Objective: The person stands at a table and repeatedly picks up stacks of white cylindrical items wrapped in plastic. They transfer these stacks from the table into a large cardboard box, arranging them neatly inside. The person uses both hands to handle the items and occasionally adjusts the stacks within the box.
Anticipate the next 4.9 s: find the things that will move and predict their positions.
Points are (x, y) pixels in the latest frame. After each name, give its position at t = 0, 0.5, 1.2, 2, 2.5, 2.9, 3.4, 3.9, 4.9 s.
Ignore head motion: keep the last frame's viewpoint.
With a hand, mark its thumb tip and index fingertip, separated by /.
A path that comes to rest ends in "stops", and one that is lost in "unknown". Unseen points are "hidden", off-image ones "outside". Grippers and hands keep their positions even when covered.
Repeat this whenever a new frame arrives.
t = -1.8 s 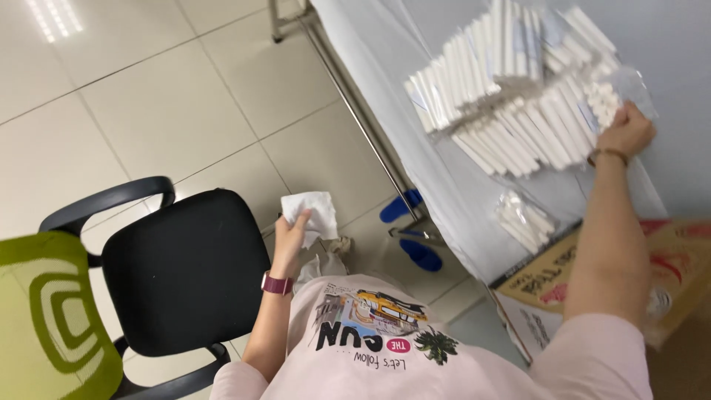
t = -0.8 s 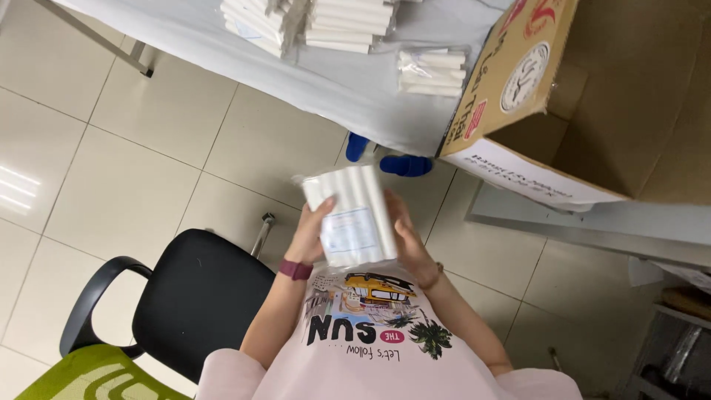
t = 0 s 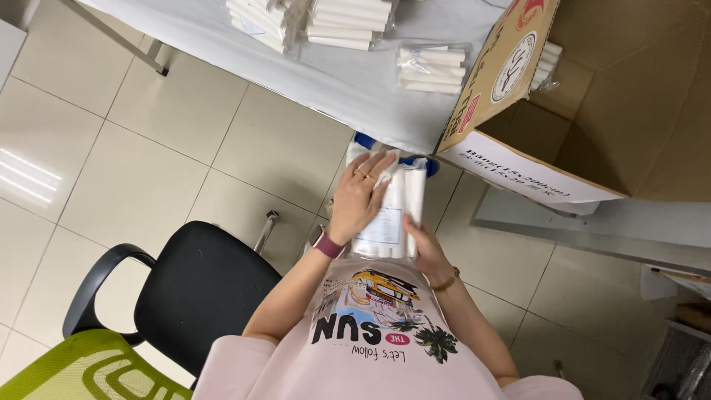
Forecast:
white wiping cloth: (361, 159) (357, 212) (317, 120) (304, 124) (267, 149) (238, 142) (200, 157) (295, 87) (329, 88)
plastic pack of white rolls: (387, 209) (422, 219) (589, 213) (504, 124) (526, 41) stops
plastic pack of white rolls: outside outside outside outside outside outside outside outside (325, 80)
left hand: (390, 186)/(389, 154) (344, 222)/(356, 222) (308, 111)/(309, 102) (296, 116)/(288, 116) (252, 147)/(251, 154) (220, 142)/(222, 145) (181, 158)/(185, 160) (264, 84)/(284, 90) (348, 127)/(348, 78)
right hand: (404, 222)/(392, 214) (447, 226)/(439, 219) (557, 221)/(588, 195) (497, 114)/(504, 99) outside outside outside (313, 34)/outside (361, 122)/(349, 117)

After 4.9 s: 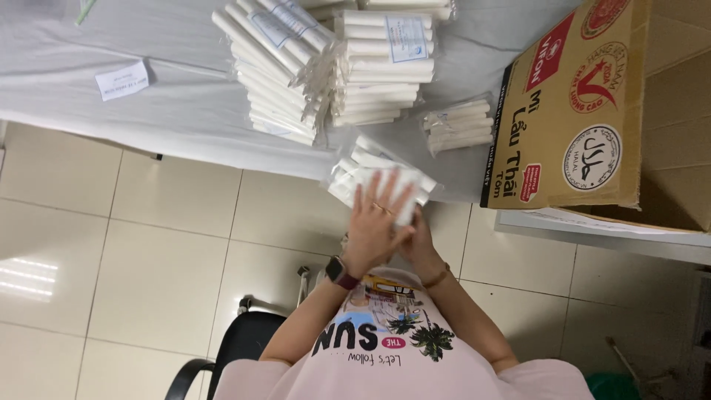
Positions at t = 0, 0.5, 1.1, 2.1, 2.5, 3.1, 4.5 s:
white wiping cloth: (389, 194) (380, 186) (371, 177) (371, 198) (332, 205) (266, 233) (397, 132)
plastic pack of white rolls: (378, 181) (386, 222) outside (641, 149) stops
plastic pack of white rolls: (387, 39) (387, 39) (387, 39) (387, 39) (387, 39) (361, 26) (390, 116)
left hand: (417, 228)/(411, 185) (366, 225)/(366, 199) (363, 171)/(367, 170) (363, 196)/(361, 193) (325, 210)/(327, 206) (254, 236)/(251, 232) (410, 147)/(414, 108)
right hand: (413, 203)/(396, 196) (412, 220)/(412, 203) outside (586, 111)/(598, 117) outside (380, 20)/(396, 30) (431, 130)/(412, 123)

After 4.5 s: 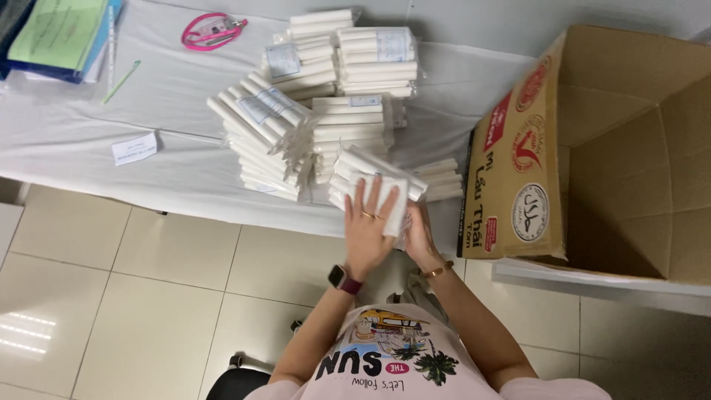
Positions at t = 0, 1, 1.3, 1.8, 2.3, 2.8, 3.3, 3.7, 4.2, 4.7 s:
white wiping cloth: (380, 204) (370, 241) (364, 217) (364, 218) (355, 234) (293, 237) (269, 236) (231, 264) (233, 230) (329, 213)
plastic pack of white rolls: (375, 187) (447, 268) (671, 219) (528, 177) (556, 175) (558, 162) stops
plastic pack of white rolls: (260, 112) (260, 112) (260, 112) (260, 112) (260, 112) (260, 112) (260, 112) (256, 106) (301, 134) (368, 156)
left hand: (392, 217)/(394, 184) (343, 228)/(378, 208) (333, 202)/(353, 175) (344, 211)/(351, 185) (332, 238)/(339, 213) (272, 245)/(280, 232) (244, 245)/(254, 234) (208, 277)/(221, 265) (234, 239)/(238, 229) (352, 218)/(335, 189)
right hand: (413, 198)/(398, 191) (495, 236)/(514, 254) outside (535, 195)/(533, 191) (544, 185)/(539, 187) (629, 134)/(617, 131) (298, 122)/(300, 139) (287, 108)/(296, 117) (338, 129)/(334, 134) (398, 178)/(381, 166)

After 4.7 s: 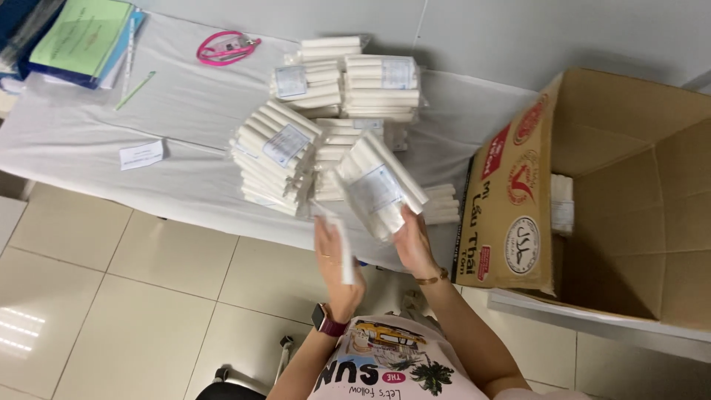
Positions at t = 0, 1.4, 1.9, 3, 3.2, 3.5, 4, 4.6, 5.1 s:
white wiping cloth: (337, 241) (376, 228) (313, 242) (311, 255) (317, 251) (306, 244) (262, 268) (215, 303) (233, 272)
plastic pack of white rolls: (378, 186) (376, 275) (382, 280) (547, 277) (546, 272) (544, 270) (559, 267) stops
plastic pack of white rolls: (277, 138) (277, 138) (277, 138) (277, 138) (277, 138) (277, 138) (277, 138) (278, 128) (314, 159)
left hand: (359, 247)/(345, 218) (313, 260)/(331, 256) (314, 260)/(299, 241) (302, 252)/(296, 239) (306, 252)/(300, 237) (300, 252)/(293, 240) (234, 281)/(244, 267) (196, 316)/(203, 301) (215, 283)/(225, 271)
right hand: (407, 209)/(389, 196) (424, 249)/(420, 233) (415, 298)/(454, 225) (534, 265)/(520, 235) (533, 256)/(534, 243) (531, 255)/(531, 240) (548, 66)/(544, 54) (296, 132)/(308, 145) (340, 158)/(335, 160)

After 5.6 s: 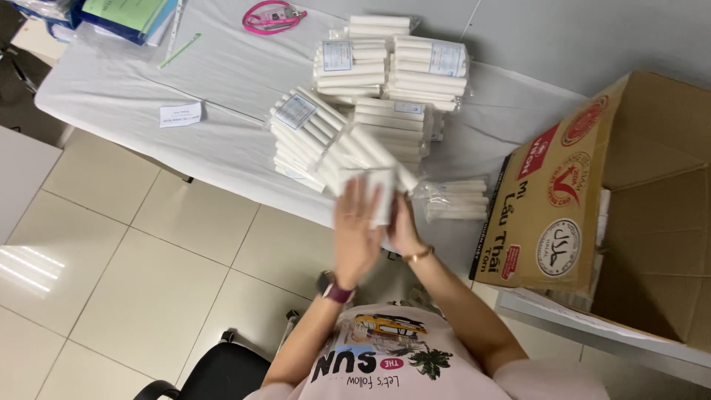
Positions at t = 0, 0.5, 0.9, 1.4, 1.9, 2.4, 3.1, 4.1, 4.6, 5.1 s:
white wiping cloth: (370, 194) (376, 209) (379, 217) (357, 200) (380, 213) (336, 244) (301, 240) (265, 239) (307, 230) (359, 217)
plastic pack of white rolls: (367, 167) (401, 241) (374, 266) (496, 319) (625, 218) (542, 194) hidden hidden hidden hidden
plastic pack of white rolls: (391, 118) (391, 118) (391, 118) (391, 118) (391, 118) (391, 118) (391, 118) (372, 121) (383, 140) (434, 148)
plastic pack of white rolls: hidden hidden hidden hidden hidden hidden hidden (346, 185) (346, 185) (402, 211)
left hand: (376, 222)/(372, 186) (350, 209)/(373, 216) (335, 239)/(355, 237) (345, 198)/(355, 188) (369, 211)/(372, 200) (324, 248)/(326, 236) (286, 247)/(289, 235) (248, 246)/(255, 238) (300, 234)/(307, 231) (359, 218)/(362, 214)
right hand: (396, 190)/(383, 187) (434, 239)/(420, 251) (426, 254)/(443, 224) (550, 328)/(538, 286) (657, 209)/(651, 205) (546, 182)/(568, 181) (462, 126)/(451, 103) (398, 135)/(391, 114) (411, 165)/(396, 145) (467, 139)/(453, 139)

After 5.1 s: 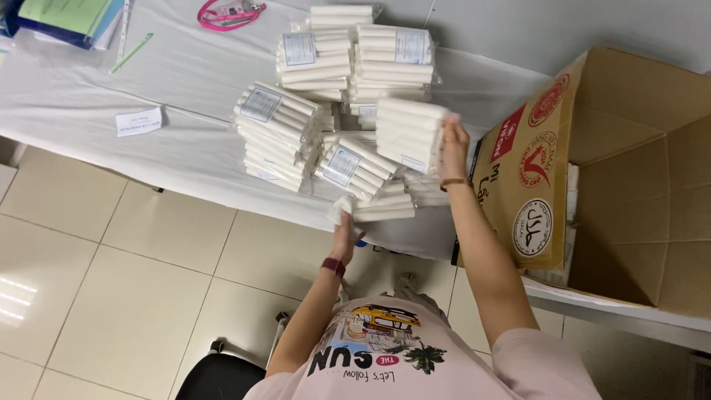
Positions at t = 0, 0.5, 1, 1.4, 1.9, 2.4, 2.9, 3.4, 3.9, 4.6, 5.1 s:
white wiping cloth: (343, 211) (369, 200) (331, 204) (337, 218) (381, 234) (485, 275) (587, 288) (412, 215) (346, 220) (328, 200) (341, 198)
plastic pack of white rolls: (411, 134) (387, 187) (383, 222) (367, 259) (392, 290) (545, 303) (622, 263) (577, 207) (521, 216) hidden hidden
plastic pack of white rolls: (355, 169) (355, 169) (355, 169) (355, 169) (355, 169) (355, 169) (355, 169) (355, 169) (355, 169) (369, 188) (379, 190)
plastic pack of white rolls: (383, 203) (395, 209) (405, 214) (412, 217) stops
left hand: (343, 213)/(347, 208) (373, 214)/(367, 187) (346, 209)/(348, 206) (318, 237)/(333, 238) (319, 271)/(373, 256) (508, 309)/(525, 269) (599, 299)/(626, 295) (424, 206)/(417, 196) (352, 218)/(344, 213) (345, 190)/(333, 196) (366, 192)/(354, 188)
right hand: (443, 122)/(429, 124) (430, 189)/(409, 183) (428, 210)/(412, 208) (403, 244)/(399, 234) (437, 279)/(444, 263) (623, 314)/(678, 282) (704, 243)/(635, 213) (597, 218)/(614, 195) (521, 224)/(533, 232) (672, 230)/(670, 217) (445, 276)/(431, 267)

